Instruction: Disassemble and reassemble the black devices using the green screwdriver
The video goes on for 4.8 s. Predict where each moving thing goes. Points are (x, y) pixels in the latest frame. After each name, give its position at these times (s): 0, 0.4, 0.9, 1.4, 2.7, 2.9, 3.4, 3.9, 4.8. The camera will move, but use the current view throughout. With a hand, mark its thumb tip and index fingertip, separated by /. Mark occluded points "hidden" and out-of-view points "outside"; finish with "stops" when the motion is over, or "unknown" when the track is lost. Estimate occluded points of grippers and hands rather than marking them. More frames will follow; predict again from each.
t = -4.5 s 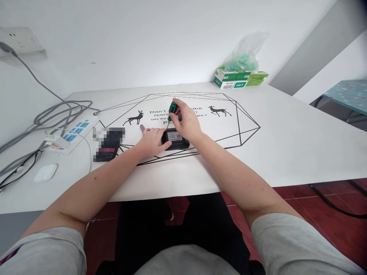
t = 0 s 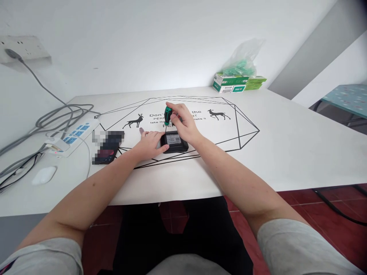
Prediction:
left hand: (167, 144)/(165, 135) (167, 144)/(165, 135) (167, 144)/(166, 135) (167, 144)/(165, 134) (167, 145)/(165, 135) (167, 145)/(166, 134) (167, 145)/(166, 135) (167, 146)/(165, 134) (168, 153)/(166, 135)
right hand: (171, 114)/(164, 104) (166, 115)/(163, 105) (159, 112)/(156, 108) (159, 110)/(162, 104) (159, 114)/(157, 107) (162, 112)/(158, 104) (162, 112)/(160, 105) (162, 111)/(159, 105) (160, 114)/(160, 105)

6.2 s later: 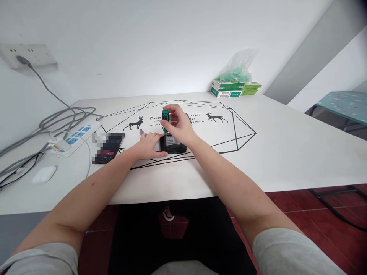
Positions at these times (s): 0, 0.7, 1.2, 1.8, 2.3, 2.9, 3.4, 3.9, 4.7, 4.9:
green screwdriver: (165, 121) (162, 125) (163, 125) (163, 124) (163, 123) (166, 125) (162, 127) (167, 125) (159, 126) (161, 124)
right hand: (162, 122)/(162, 110) (158, 122)/(158, 115) (160, 120)/(158, 115) (160, 121)/(159, 114) (160, 122)/(159, 114) (158, 124)/(162, 117) (165, 120)/(156, 116) (160, 122)/(166, 117) (164, 123)/(152, 117) (164, 122)/(152, 115)

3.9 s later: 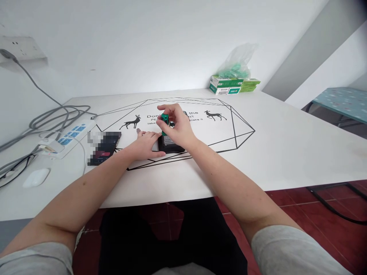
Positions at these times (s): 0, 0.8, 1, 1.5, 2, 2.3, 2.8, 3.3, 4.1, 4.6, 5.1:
green screwdriver: (165, 125) (156, 125) (158, 124) (158, 123) (162, 122) (162, 123) (161, 125) (160, 125) (162, 123) (160, 126) (163, 126)
right hand: (157, 122)/(163, 115) (162, 122)/(148, 116) (161, 121)/(149, 114) (161, 120)/(150, 112) (159, 122)/(155, 114) (155, 125)/(154, 115) (156, 122)/(154, 116) (160, 122)/(153, 116) (158, 122)/(157, 115) (162, 120)/(156, 117) (154, 123)/(159, 118)

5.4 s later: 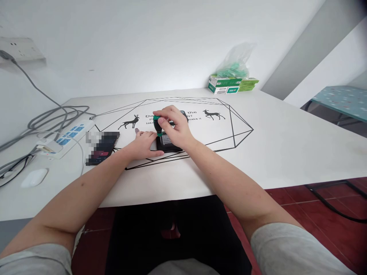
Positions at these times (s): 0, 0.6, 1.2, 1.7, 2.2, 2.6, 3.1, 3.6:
green screwdriver: (158, 126) (161, 125) (163, 123) (163, 121) (162, 117) (175, 109) (175, 112) (178, 112)
left hand: (165, 152)/(160, 140) (164, 153)/(160, 139) (165, 153)/(162, 136) (165, 153)/(162, 136) (164, 152)/(162, 135) (164, 150)/(161, 134) (164, 143)/(163, 133) (166, 137)/(165, 136)
right hand: (159, 118)/(152, 116) (152, 123)/(158, 118) (156, 127)/(153, 118) (156, 126)/(153, 118) (155, 124)/(157, 113) (172, 109)/(173, 97) (172, 112)/(174, 105) (171, 109)/(177, 107)

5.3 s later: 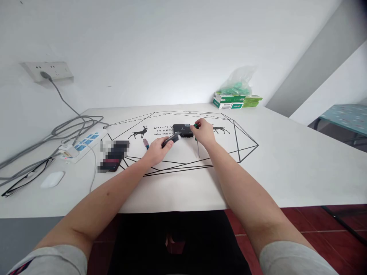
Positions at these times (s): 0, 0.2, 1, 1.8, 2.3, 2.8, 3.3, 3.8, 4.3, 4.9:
green screwdriver: (197, 131) (198, 137) (195, 146) (195, 146) (195, 146) (195, 146) (195, 138) (195, 132) (188, 129) (185, 132)
black box-shaped device: (170, 140) (162, 134) (157, 138) (163, 130) stops
black box-shaped device: (182, 130) (182, 130) (182, 130) (182, 130) (180, 129) (182, 124) (174, 146) (178, 155) stops
left hand: (171, 141)/(170, 140) (160, 131)/(163, 136) (163, 138)/(158, 135) (158, 145)/(159, 144) (149, 149)/(154, 142) (173, 150)/(167, 132) (176, 160)/(172, 137) (178, 169)/(179, 148) stops
right hand: (193, 126)/(195, 125) (193, 135)/(194, 131) (159, 149)/(159, 138) (167, 135)/(166, 133) (172, 136)/(178, 126) (184, 118)/(178, 122) (184, 131)/(184, 136) (190, 131)/(193, 123) (182, 128)/(185, 117) (184, 129)/(180, 121)

